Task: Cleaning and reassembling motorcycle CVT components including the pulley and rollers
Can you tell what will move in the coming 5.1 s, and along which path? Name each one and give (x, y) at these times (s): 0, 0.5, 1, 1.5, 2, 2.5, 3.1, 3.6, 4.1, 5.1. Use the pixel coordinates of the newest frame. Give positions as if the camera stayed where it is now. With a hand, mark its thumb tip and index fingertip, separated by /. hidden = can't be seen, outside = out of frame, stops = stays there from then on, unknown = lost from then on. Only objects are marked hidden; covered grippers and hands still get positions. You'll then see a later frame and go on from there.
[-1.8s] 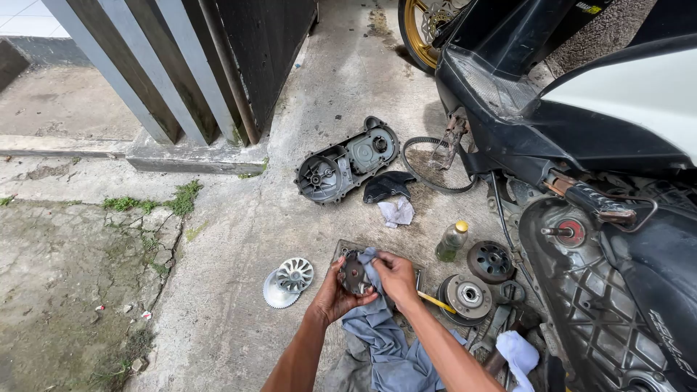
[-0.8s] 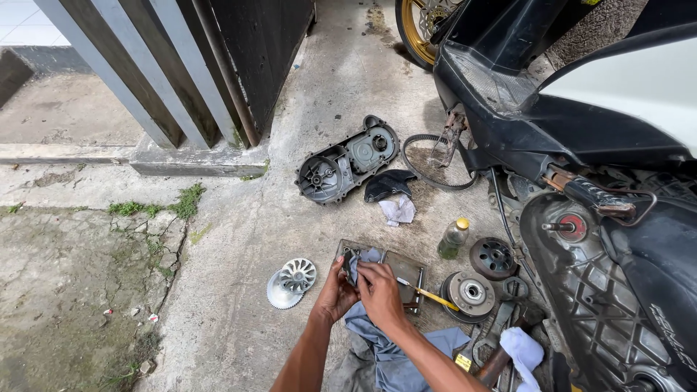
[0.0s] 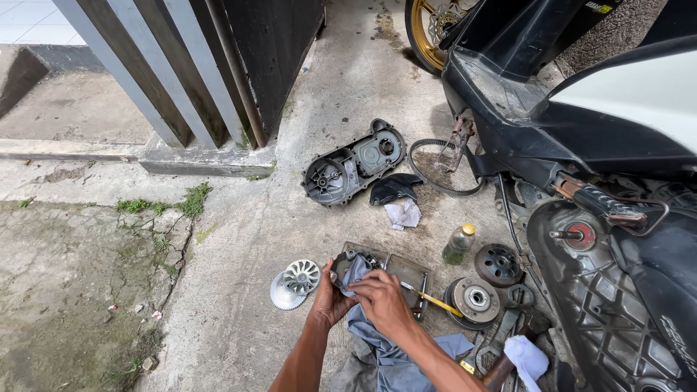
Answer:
silver metal ramp plate: (344, 270) (349, 272) (372, 265) (362, 261) (342, 258) (291, 284) (292, 279) (288, 272) (283, 268) (285, 268)
large blue-grey rag: (390, 346) (388, 346) (380, 331) (378, 335) (383, 348) (356, 365) (354, 359) stops
left hand: (329, 259)/(349, 270) (340, 260)/(356, 272) (352, 270)/(356, 269) (343, 262)/(349, 264) (325, 262)/(330, 262) (279, 290)/(280, 294) (286, 289)/(281, 295) (286, 294)/(278, 290) (293, 298)/(286, 276) (298, 281)/(280, 260)
right hand: (360, 298)/(350, 291) (362, 298)/(358, 288) (389, 273)/(385, 272) (383, 266)/(384, 278) (345, 316)/(340, 312) (360, 362)/(360, 353) stops

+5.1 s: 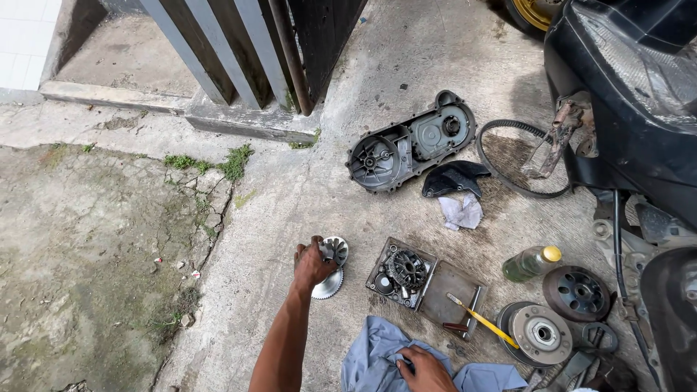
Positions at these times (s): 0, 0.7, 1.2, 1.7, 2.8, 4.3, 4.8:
silver metal ramp plate: (326, 250) (358, 240) stops
large blue-grey rag: (387, 359) (385, 357) (393, 363) outside outside (421, 378) outside
left hand: (339, 265)/(322, 239) (345, 248)/(359, 229) (338, 261)/(332, 255) (393, 347)/(391, 344) (339, 301)/(399, 325) (363, 296)/(386, 339) (397, 353)/(415, 336)
right hand: (400, 364)/(398, 356) (397, 368)/(396, 359) (406, 353)/(405, 347) (383, 344)/(358, 333) (376, 334)/(371, 307) (407, 330)/(405, 323) (412, 327)/(392, 333)

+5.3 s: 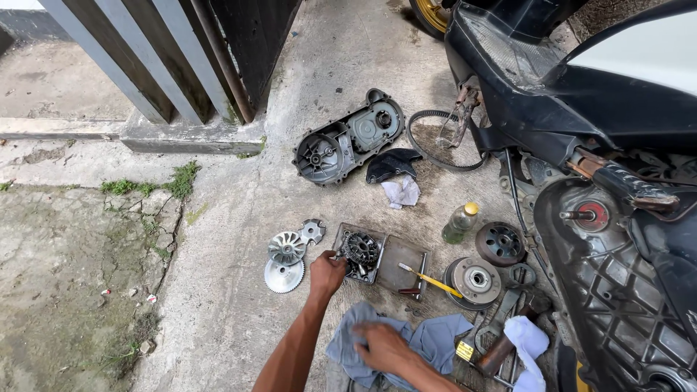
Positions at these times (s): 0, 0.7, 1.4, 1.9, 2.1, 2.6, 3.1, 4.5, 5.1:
round variator pulley with roller slots: (360, 249) (368, 247) (378, 241) (374, 245) (370, 245) (353, 249) (354, 250) (382, 258) (389, 257)
yellow-handled brush: (431, 281) (431, 281) (431, 281) (431, 281) (431, 281) (422, 278) (416, 277) (443, 273) (436, 293)
left hand: (344, 260)/(335, 256) (357, 249)/(349, 253) (367, 255)/(362, 242) (371, 261)/(366, 248) (383, 262)/(348, 226) (362, 248)/(340, 232) (324, 232)/(359, 234) (356, 241)/(375, 245) (361, 239)/(380, 246)
right hand: (361, 347)/(353, 331) (363, 359)/(357, 349) (364, 275)/(392, 223) (370, 266)/(382, 224) (369, 276)/(376, 226) (399, 263)/(397, 249) (438, 288)/(433, 276) (444, 286)/(448, 284) (449, 258)/(443, 253)

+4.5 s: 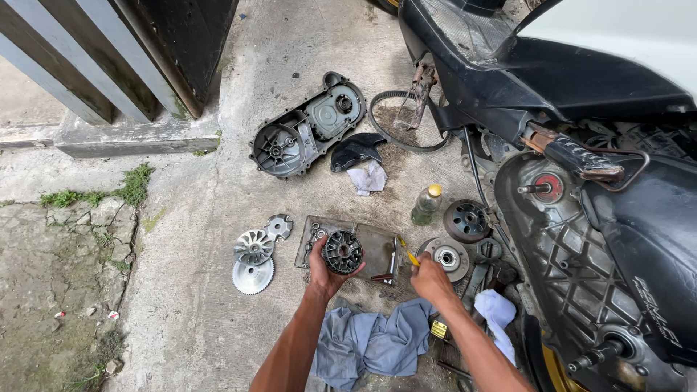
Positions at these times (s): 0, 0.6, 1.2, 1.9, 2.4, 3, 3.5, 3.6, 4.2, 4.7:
round variator pulley with roller slots: (342, 252) (348, 252) (354, 249) (364, 248) (364, 248) (364, 251) (363, 248) (362, 247) (355, 238) (357, 239)
yellow-handled brush: (411, 256) (406, 278) stops
left hand: (321, 234)/(343, 235) (326, 232)/(347, 236) (334, 229)/(353, 236) (359, 263)/(356, 246) (356, 250)/(354, 247) (343, 238)/(353, 248) (344, 237)/(351, 241) (345, 237)/(350, 239) (342, 234)/(345, 231) (344, 229)/(345, 235)
right hand: (414, 268)/(418, 266) (417, 240)/(411, 236) (429, 193)/(422, 205) (414, 191)/(426, 179) (410, 197)/(421, 181) (406, 199)/(420, 183) (400, 201)/(409, 184) (398, 204)/(406, 187) (397, 207)/(400, 194) (397, 209)/(403, 193)

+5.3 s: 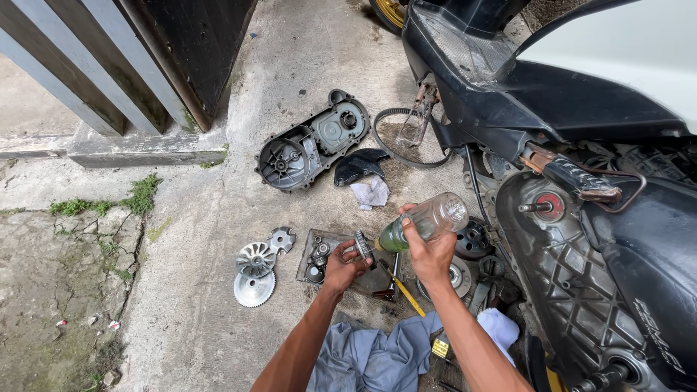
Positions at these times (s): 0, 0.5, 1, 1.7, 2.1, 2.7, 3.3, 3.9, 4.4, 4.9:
round variator pulley with roller slots: (364, 249) (367, 253) (367, 256) (372, 257) (378, 263) (379, 262) (377, 254) (375, 254) (370, 253) (365, 246)
clear plastic bottle with yellow cap: (424, 223) (428, 222) (430, 220) (430, 220) (437, 216) stops
left hand: (370, 261)/(353, 244) (375, 272)/(362, 244) (371, 274)/(362, 250) (361, 280)/(363, 268) (358, 279)/(372, 277) (371, 277)/(371, 278) (380, 270)/(363, 253) (374, 276)/(363, 255) (354, 255)/(352, 248) (338, 243)/(345, 252)
right hand: (402, 223)/(409, 209) (406, 218)/(411, 207) (409, 216)/(413, 207) (411, 221)/(412, 209) (418, 214)/(426, 201) (419, 215)/(433, 199) (421, 208)/(433, 198) (425, 211)/(434, 198) (429, 211)/(442, 199) (425, 213)/(436, 200)

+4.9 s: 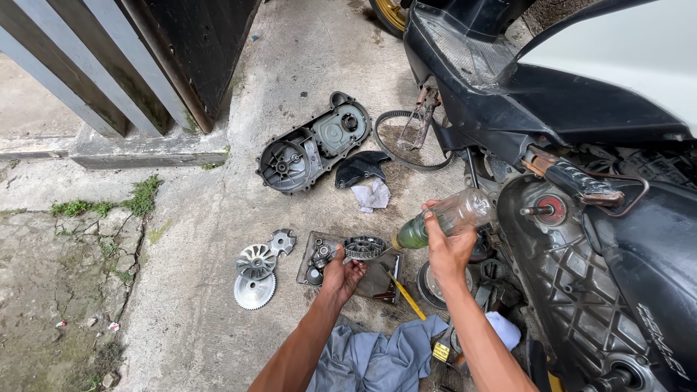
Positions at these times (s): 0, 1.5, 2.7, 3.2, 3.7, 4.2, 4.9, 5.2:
round variator pulley with roller slots: (365, 248) (369, 252) (365, 252) (374, 261) (377, 264) (377, 266) (372, 259) (374, 259)
clear plastic bottle with yellow cap: (442, 220) (436, 222) (428, 226) (428, 226) (426, 227) (435, 224) (439, 225) (442, 225)
left hand: (338, 245)/(345, 254) (345, 247)/(355, 241) (338, 247)/(348, 247) (346, 251)/(356, 254) (351, 253)/(360, 257) (353, 251)/(360, 260) (358, 251)/(363, 246) (377, 277)/(375, 262)
right hand: (425, 216)/(436, 203) (416, 221)/(426, 203) (407, 224)/(411, 213) (407, 223)/(416, 209) (406, 225)/(418, 208) (415, 222)/(425, 208) (418, 222)/(429, 209) (418, 219)/(431, 209)

